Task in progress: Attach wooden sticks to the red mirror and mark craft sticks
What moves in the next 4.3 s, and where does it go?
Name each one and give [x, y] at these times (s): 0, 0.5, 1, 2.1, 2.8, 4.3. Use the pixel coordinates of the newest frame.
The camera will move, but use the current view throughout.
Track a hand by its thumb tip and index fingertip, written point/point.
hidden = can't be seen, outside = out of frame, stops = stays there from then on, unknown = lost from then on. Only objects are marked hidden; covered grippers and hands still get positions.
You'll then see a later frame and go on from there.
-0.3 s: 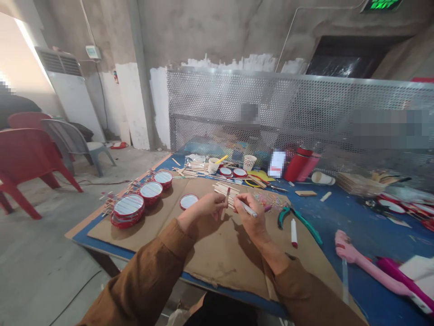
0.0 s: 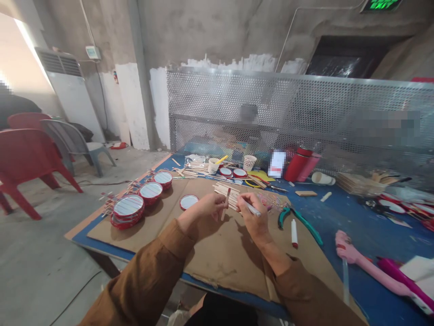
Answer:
pink marker pen: [269, 208] [269, 208] [269, 208] [269, 208] hidden [258, 203]
right hand: [238, 197]/[238, 201] [235, 199]/[235, 202] [242, 194]/[243, 195] [236, 199]/[235, 202] [263, 216]/[254, 211] [250, 196]/[254, 200]

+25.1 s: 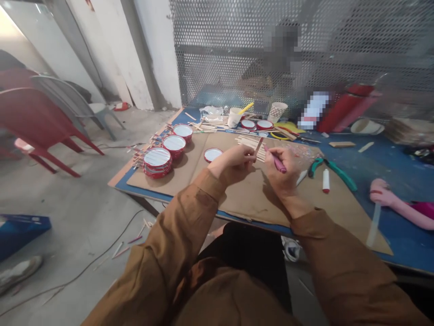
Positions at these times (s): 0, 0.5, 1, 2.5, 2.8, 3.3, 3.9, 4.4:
right hand: [267, 153]/[267, 152] [268, 153]/[268, 154] [266, 151]/[266, 152] [270, 149]/[267, 150] [270, 150]/[267, 152] [267, 155]/[265, 158] [261, 158]/[259, 158] [263, 157]/[261, 157]

